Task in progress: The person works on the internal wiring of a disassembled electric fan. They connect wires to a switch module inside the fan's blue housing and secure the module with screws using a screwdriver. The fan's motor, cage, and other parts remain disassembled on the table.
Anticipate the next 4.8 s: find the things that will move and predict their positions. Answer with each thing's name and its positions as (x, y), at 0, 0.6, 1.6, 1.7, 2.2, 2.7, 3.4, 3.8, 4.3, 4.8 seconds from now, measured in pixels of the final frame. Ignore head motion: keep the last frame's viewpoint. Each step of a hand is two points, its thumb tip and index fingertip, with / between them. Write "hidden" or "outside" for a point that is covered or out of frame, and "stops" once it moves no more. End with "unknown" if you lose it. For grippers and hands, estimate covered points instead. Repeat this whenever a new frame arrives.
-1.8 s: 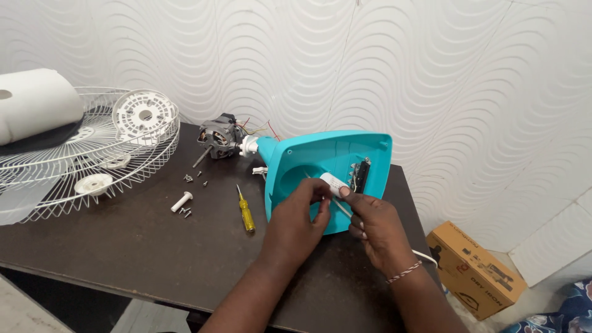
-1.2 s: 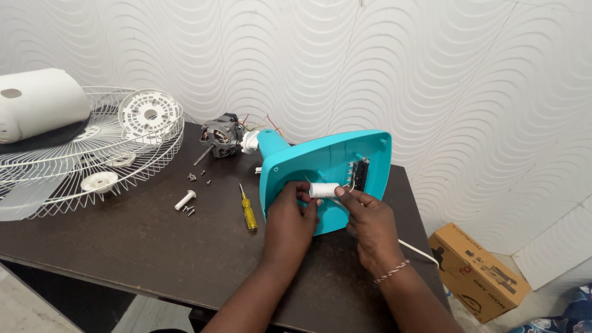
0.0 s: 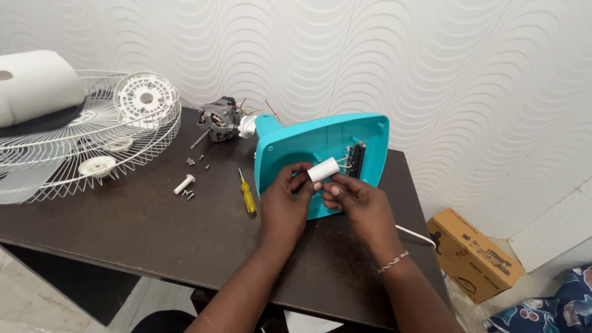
white cylindrical capacitor: (324, 170) (322, 174) (322, 179) (323, 177) (321, 178) (324, 179) (327, 192) (329, 186) (324, 178) (325, 178)
left hand: (318, 183)/(309, 167) (316, 188)/(308, 170) (313, 190)/(307, 173) (312, 190)/(307, 172) (312, 191)/(307, 172) (316, 193)/(307, 176) (307, 193)/(307, 179) (321, 196)/(308, 176) (311, 184)/(298, 174) (315, 185)/(302, 178)
right hand: (335, 187)/(331, 178) (332, 192)/(333, 185) (319, 198)/(321, 193) (320, 197)/(322, 192) (316, 197)/(319, 193) (319, 195)/(321, 190) (319, 198)/(317, 192) (324, 195)/(322, 189) stops

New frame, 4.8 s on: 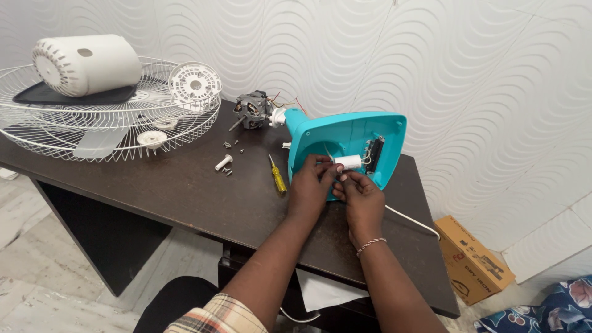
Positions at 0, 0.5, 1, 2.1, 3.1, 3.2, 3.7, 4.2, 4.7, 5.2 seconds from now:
yellow-handled screwdriver: (278, 176) (278, 176) (278, 176) (278, 176) (278, 176) (278, 176) (270, 171) (273, 171) (269, 176) (265, 182)
right hand: (343, 175)/(341, 173) (346, 173)/(339, 173) (343, 175)/(339, 174) (277, 193)/(268, 179) (265, 190)/(260, 182) (258, 187)/(250, 168) (257, 192)/(257, 187) (263, 193)/(262, 193) (256, 205)/(262, 207) (262, 203)/(264, 204)

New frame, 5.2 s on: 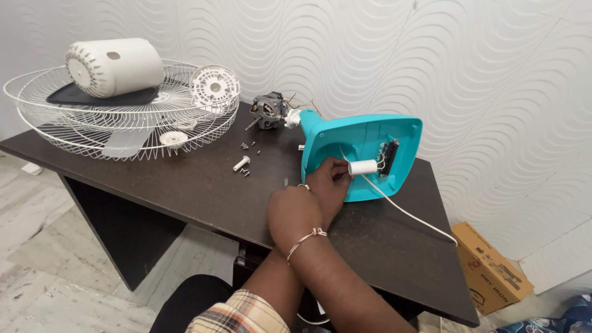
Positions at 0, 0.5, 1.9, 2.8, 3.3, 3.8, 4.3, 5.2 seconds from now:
yellow-handled screwdriver: (286, 185) (314, 178) (376, 202) (376, 201) (376, 205) (368, 202) (373, 200) (375, 200)
right hand: (282, 205)/(284, 207) (313, 209)/(308, 189) (381, 207)/(382, 197) (379, 203)/(379, 192) (370, 205)/(375, 207) (363, 208)/(377, 205) (369, 197)/(379, 197) (367, 204)/(381, 199)

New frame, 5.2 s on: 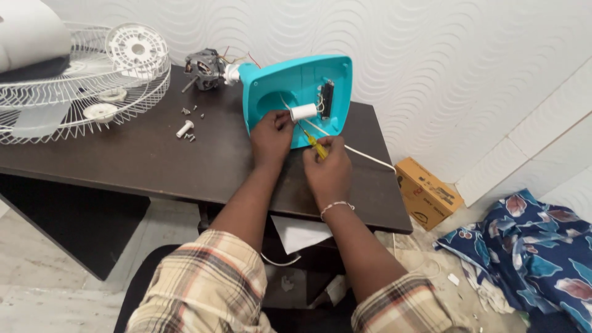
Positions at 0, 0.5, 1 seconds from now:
right hand: (310, 148)/(323, 142) (312, 141)/(329, 143) (323, 134)/(324, 144)

